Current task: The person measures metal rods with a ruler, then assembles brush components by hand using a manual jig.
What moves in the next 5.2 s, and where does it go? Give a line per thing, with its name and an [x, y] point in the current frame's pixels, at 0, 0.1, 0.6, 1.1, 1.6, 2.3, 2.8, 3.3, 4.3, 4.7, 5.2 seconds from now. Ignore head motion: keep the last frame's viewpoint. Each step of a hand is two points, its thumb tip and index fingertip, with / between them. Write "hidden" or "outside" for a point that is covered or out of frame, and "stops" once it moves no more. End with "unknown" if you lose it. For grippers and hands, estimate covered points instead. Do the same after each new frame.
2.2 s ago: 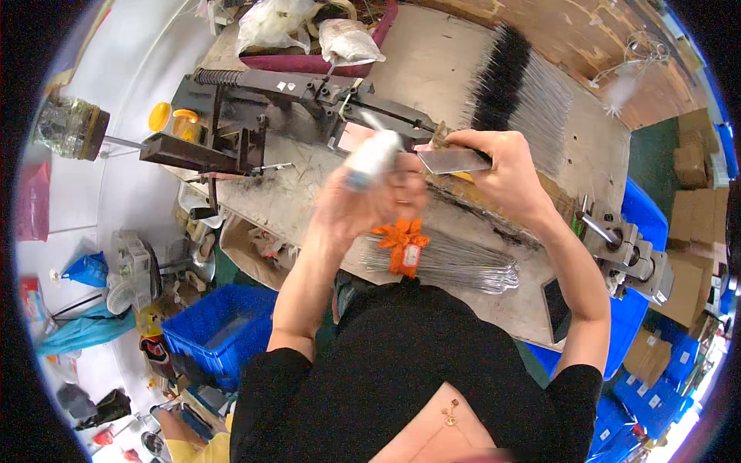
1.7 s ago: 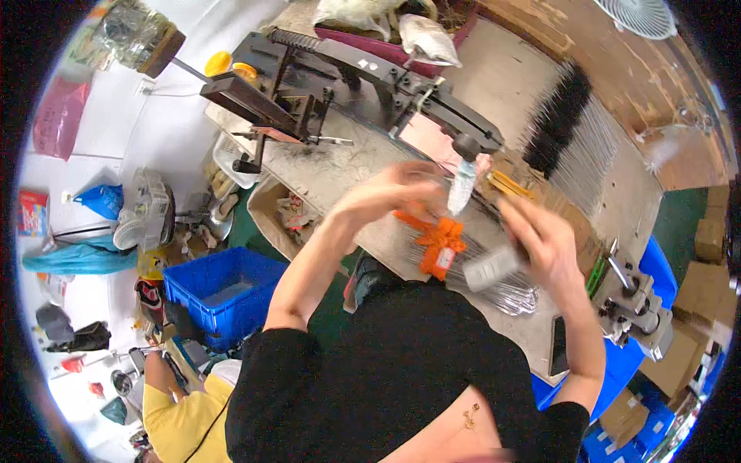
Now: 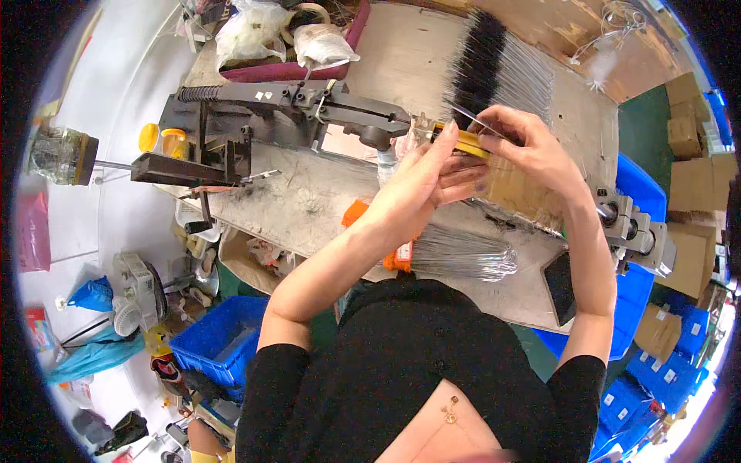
flat steel ruler plate: [477, 122] [479, 118] [456, 134] [466, 139] [498, 187] [517, 251] [533, 265] [611, 288] [543, 114] [447, 199] [433, 163]
yellow grooved bristle holder: [461, 140] [458, 139] [447, 144] [447, 142] [447, 134] [465, 169] stops
white wrapped clamp lever: [387, 166] [387, 166] [387, 166] [387, 166] [387, 166] [387, 166] [387, 166] [407, 150] [386, 166] [361, 161] [328, 156]
folded metal brush wire: hidden hidden hidden hidden hidden hidden hidden [538, 262] [554, 167] [559, 185] hidden
left hand: [444, 125]/[465, 141] [425, 113]/[463, 127] [392, 109]/[445, 124] [400, 111]/[448, 127] [389, 105]/[451, 126] [406, 186]/[432, 187] [195, 222]/[194, 226] [394, 143]/[428, 168] [540, 162]/[512, 157] [438, 151]/[424, 146] [327, 158]/[364, 177]
right hand: [484, 142]/[476, 125] [505, 139]/[494, 118] [492, 145]/[484, 128] [499, 149]/[492, 136] [530, 191]/[520, 156] [512, 258]/[518, 249] [523, 255]/[528, 258] [586, 265]/[596, 254] [561, 120]/[550, 109] [475, 178]/[465, 149] [451, 157]/[435, 129]

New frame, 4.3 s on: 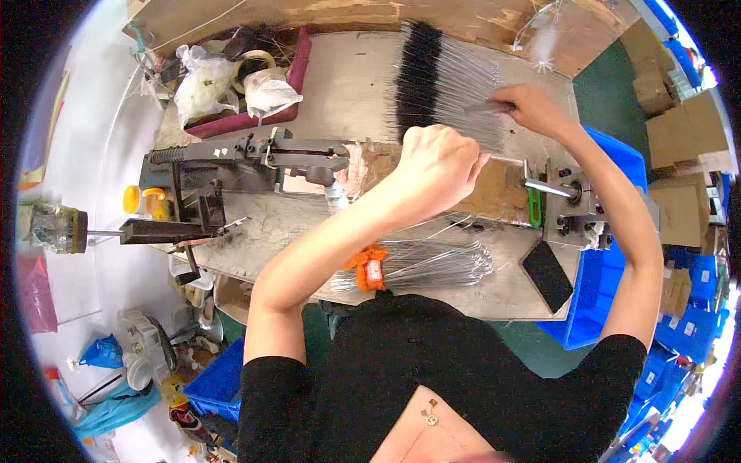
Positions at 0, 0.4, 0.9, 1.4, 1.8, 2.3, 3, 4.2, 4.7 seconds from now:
flat steel ruler plate: [490, 108] [397, 216] [380, 184] [381, 191] [430, 190] [516, 237] [400, 134] [417, 143] [460, 216]
yellow grooved bristle holder: [406, 184] [406, 184] [410, 181] [413, 179] [415, 177] [495, 248] [394, 157] [382, 156] [381, 158]
white wrapped clamp lever: [337, 197] [313, 197] [282, 199] [337, 194] [337, 204] stops
folded metal brush wire: [500, 160] [506, 175] hidden hidden hidden hidden hidden hidden hidden
tuft of black bristles: hidden hidden hidden hidden [243, 225] [476, 173] [391, 151] [394, 153] [395, 158]
left hand: [484, 158]/[456, 161] [377, 174]/[365, 171] [287, 199]/[320, 211] [371, 198]/[369, 180] [228, 227]/[240, 229] [457, 178]/[465, 194] [377, 157]/[396, 168] [334, 143]/[388, 142] [319, 140]/[389, 147]
right hand: [509, 109]/[496, 101] [421, 190]/[403, 166] [396, 175]/[375, 152] [393, 177]/[370, 157] [444, 183]/[434, 164] [528, 254]/[509, 228] [415, 148]/[408, 134] [450, 155]/[440, 138] [485, 201]/[464, 175]

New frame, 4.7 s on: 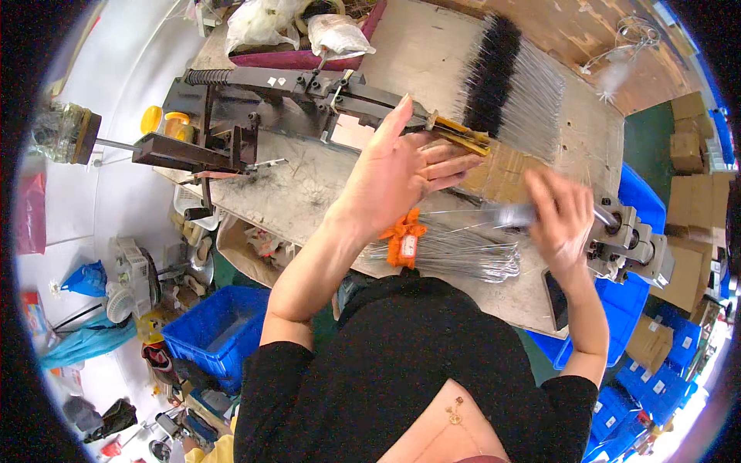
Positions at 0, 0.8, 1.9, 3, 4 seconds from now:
flat steel ruler plate: [512, 215] [539, 275] [540, 194] [443, 173] [475, 193]
yellow grooved bristle holder: [460, 135] [451, 154] [451, 154] [451, 154] [460, 158]
black bristle feeder handle: [198, 213] [179, 219] [196, 214] stops
folded metal brush wire: hidden [517, 164] [498, 165] hidden hidden
left hand: [404, 96]/[466, 126] [186, 210]/[194, 214] [424, 157]/[444, 171] [454, 228]/[458, 250] [251, 173]/[268, 176]
right hand: [536, 208]/[529, 177] [539, 263]/[543, 253] [570, 197]/[552, 182] [465, 166]/[447, 133] [484, 175]/[482, 152]

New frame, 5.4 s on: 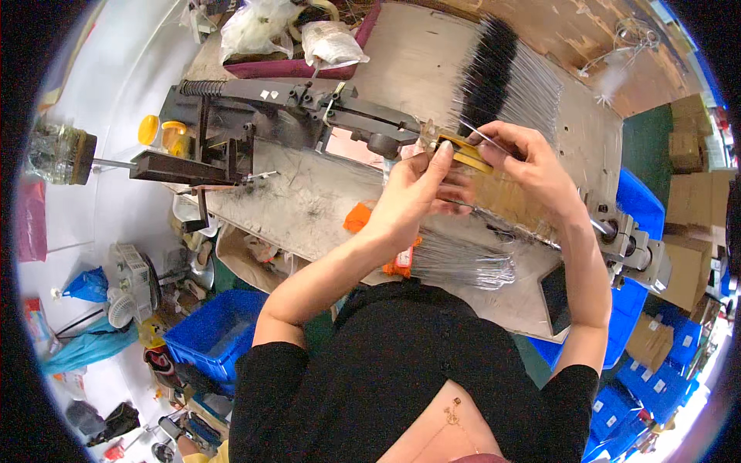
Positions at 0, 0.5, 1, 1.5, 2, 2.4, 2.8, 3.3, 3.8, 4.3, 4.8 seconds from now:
flat steel ruler plate: [484, 137] [461, 145] [464, 146] [501, 194] [509, 253] [523, 254] [540, 257] [640, 293] [530, 200] [562, 165] [437, 186]
yellow grooved bristle holder: [464, 153] [454, 139] [458, 151] [456, 145] [456, 149] [465, 152] [465, 152] [465, 152] [465, 152] hidden hidden
white wrapped clamp lever: [388, 169] [388, 169] [388, 169] [388, 169] [388, 169] [388, 169] [388, 169] [415, 162] [339, 159] stops
folded metal brush wire: hidden hidden hidden hidden [523, 179] [523, 179] [523, 179] [523, 179] [499, 177] hidden hidden
folded metal brush wire: hidden hidden hidden hidden hidden hidden hidden [580, 249] [503, 182] [538, 185] hidden
left hand: [446, 145]/[463, 165] [402, 116]/[459, 135] [411, 118]/[459, 135] [398, 116]/[454, 132] [400, 114]/[462, 142] [361, 195]/[378, 195] [190, 218]/[190, 223] [455, 213]/[455, 202] [466, 197]/[467, 185] [511, 171]/[482, 159] [434, 239]/[431, 250]
right hand: [484, 152]/[478, 141] [488, 176]/[473, 152] [503, 162]/[495, 144] [529, 199]/[523, 165] [525, 261]/[528, 245] [510, 246]/[514, 252] [528, 253]/[531, 254] [628, 253]/[621, 252] [562, 199]/[546, 184] [559, 162]/[551, 140] [454, 176]/[442, 137]

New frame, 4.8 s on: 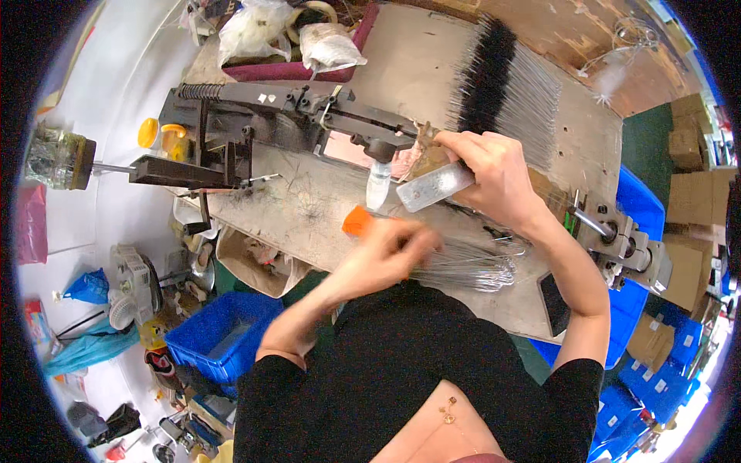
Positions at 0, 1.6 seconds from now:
flat steel ruler plate: [435, 186] [577, 245]
left hand: [432, 239]/[429, 250] [449, 182]/[453, 200]
right hand: [452, 177]/[440, 138] [535, 264]/[530, 251]

